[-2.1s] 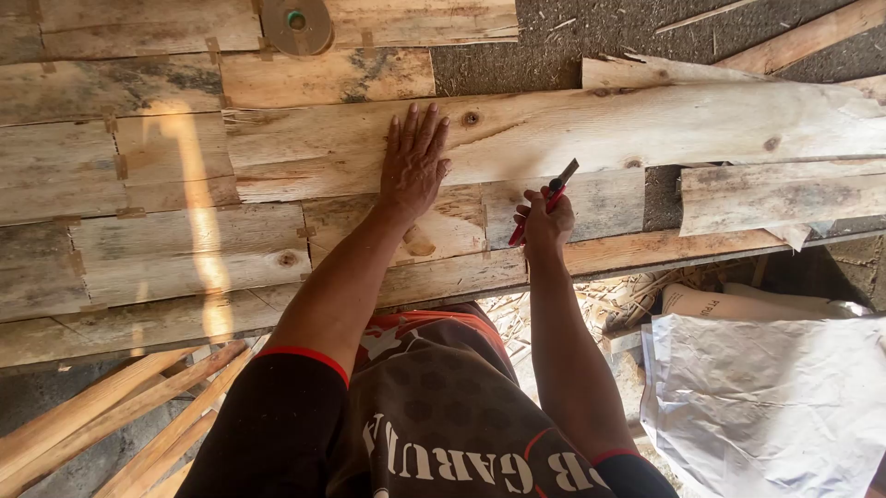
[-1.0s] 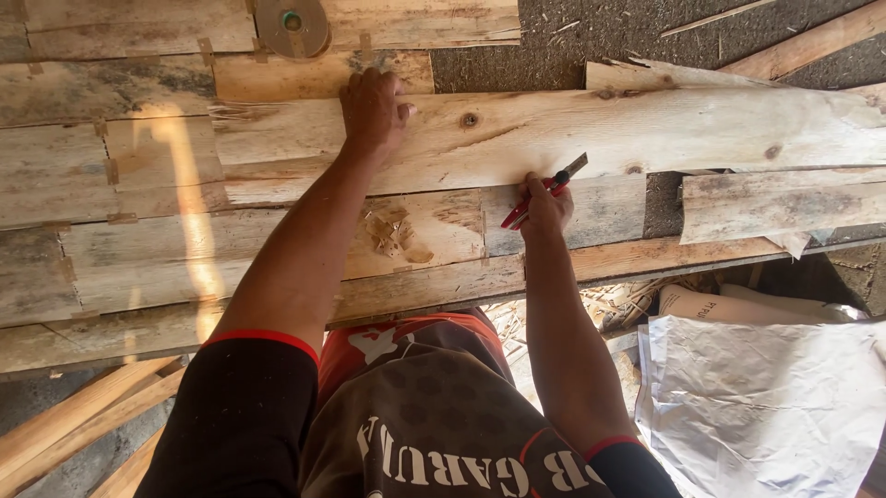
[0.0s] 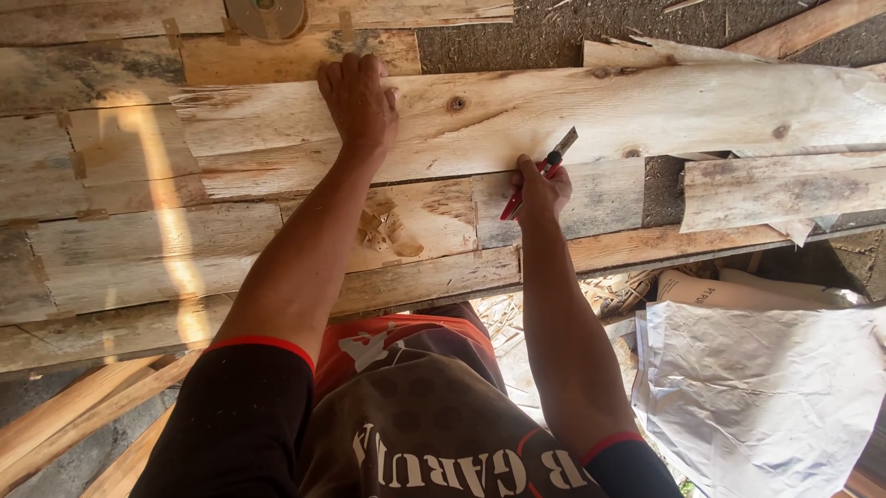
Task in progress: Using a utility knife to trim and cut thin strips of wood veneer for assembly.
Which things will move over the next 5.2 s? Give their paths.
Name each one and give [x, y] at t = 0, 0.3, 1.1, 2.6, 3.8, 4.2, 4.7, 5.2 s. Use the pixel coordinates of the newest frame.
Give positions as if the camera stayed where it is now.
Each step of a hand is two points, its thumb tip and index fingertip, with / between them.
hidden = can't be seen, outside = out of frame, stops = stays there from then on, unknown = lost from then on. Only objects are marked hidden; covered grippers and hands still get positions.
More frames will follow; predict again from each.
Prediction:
red utility knife: [547, 166] [544, 166] [544, 159] [593, 157] [717, 47] outside [760, 12] [770, 21]
narrow reddish veneer strip: [810, 26] [810, 26] [810, 26] [810, 26] [810, 26] [810, 26] outside [836, 10]
left hand: [393, 93]/[381, 73] [392, 90]/[386, 84] [434, 129]/[422, 81] [431, 121]/[421, 74] [439, 117]/[428, 70] [446, 112]/[432, 69] [441, 115]/[427, 72] [440, 118]/[428, 75]
right hand: [523, 155]/[535, 164] [519, 156]/[531, 164] [521, 157]/[529, 162] [585, 154]/[596, 143] [703, 53]/[705, 55] [707, 15]/[708, 11] [740, 32]/[782, 17] [748, 47]/[786, 40]

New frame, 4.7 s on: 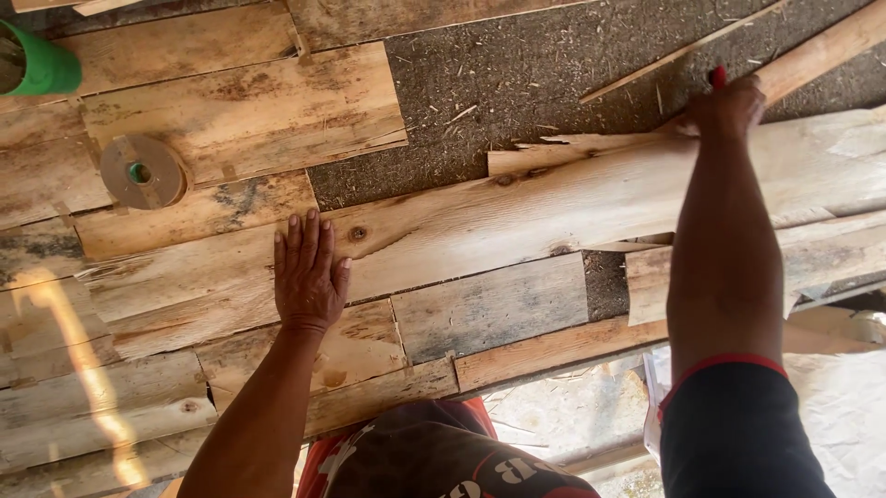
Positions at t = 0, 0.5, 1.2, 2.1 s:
red utility knife: [717, 79] [728, 91] [736, 106] [726, 90]
narrow reddish veneer strip: [817, 55] [806, 76] [815, 98] [834, 101]
right hand: [697, 101]/[743, 84] [704, 121]/[750, 109] [719, 136]/[752, 128] [727, 104]/[731, 108]

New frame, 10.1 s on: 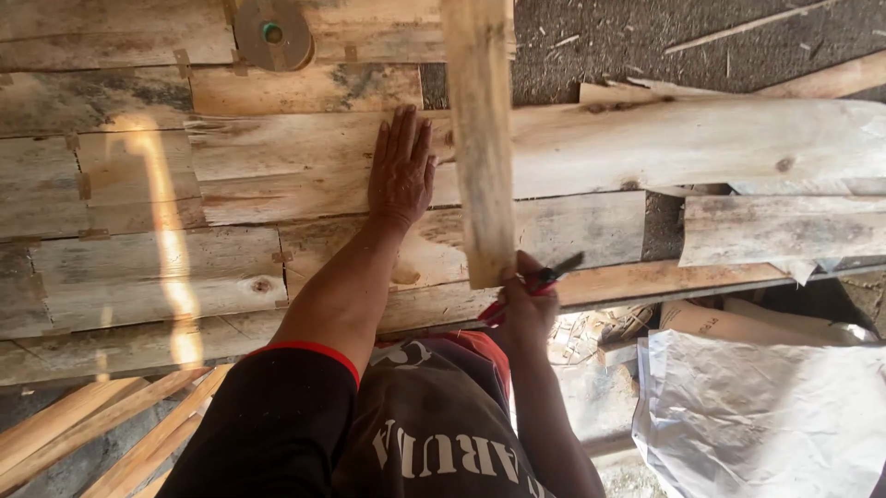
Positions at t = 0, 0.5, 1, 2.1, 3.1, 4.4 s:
red utility knife: [534, 284] [494, 281] [460, 255] [468, 240] [462, 239] [449, 261]
short wooden straightedge slat: [480, 131] [439, 161] [433, 153] [428, 152] [424, 156] [424, 161]
left hand: [435, 157]/[427, 117] [397, 147]/[406, 114] [424, 145]/[415, 108] [435, 155]/[416, 109] [442, 167]/[421, 114] [443, 165]/[420, 115]
right hand: [509, 271]/[521, 253] [469, 274]/[479, 260] [447, 255]/[462, 233] [455, 242]/[463, 229] [451, 244]/[459, 233] [423, 279]/[454, 244]

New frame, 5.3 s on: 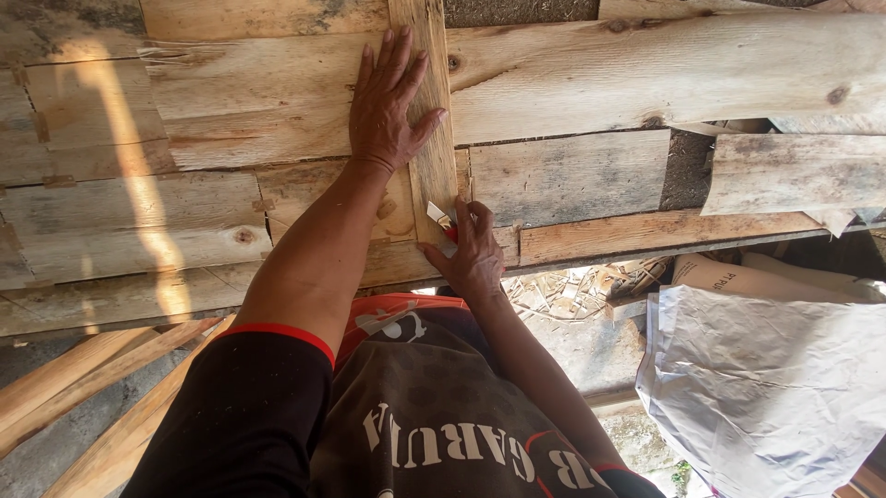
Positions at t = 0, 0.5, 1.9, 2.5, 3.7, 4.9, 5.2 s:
red utility knife: [444, 224] [445, 223] [444, 226] [444, 224] [452, 58] [445, 67] [446, 84]
right hand: [420, 248]/[460, 196] [421, 248]/[462, 196] [420, 250]/[461, 198] [420, 249]/[460, 198] [464, 87]/[457, 54] [463, 106]/[451, 63] [459, 121]/[450, 87]

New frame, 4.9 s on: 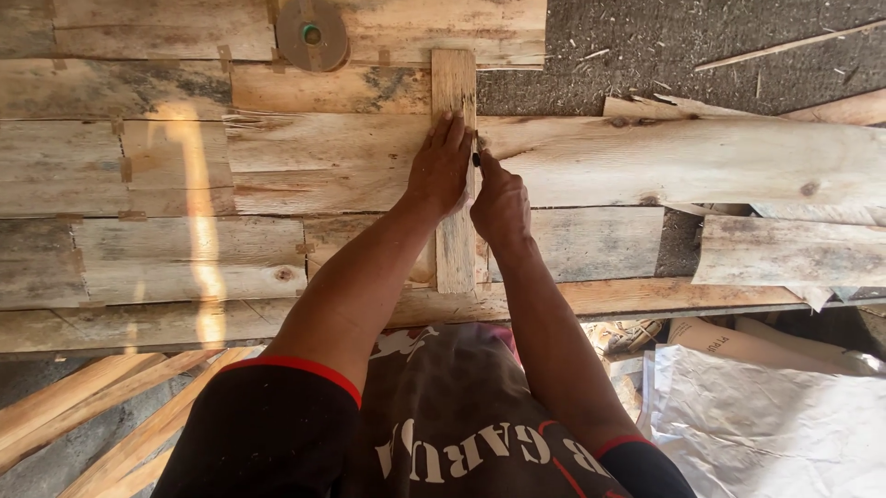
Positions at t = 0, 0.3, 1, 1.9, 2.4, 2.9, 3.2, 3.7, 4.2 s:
red utility knife: [478, 156] [477, 169] [478, 197] [479, 233] [489, 206] [480, 146] [478, 147] [478, 184] [478, 214]
right hand: [490, 187]/[482, 153] [486, 199]/[480, 171] [485, 218]/[483, 195] [488, 251]/[483, 235] [497, 224]/[492, 210] [491, 165]/[482, 145] [490, 168]/[481, 148] [485, 207]/[478, 183] [487, 231]/[484, 212]

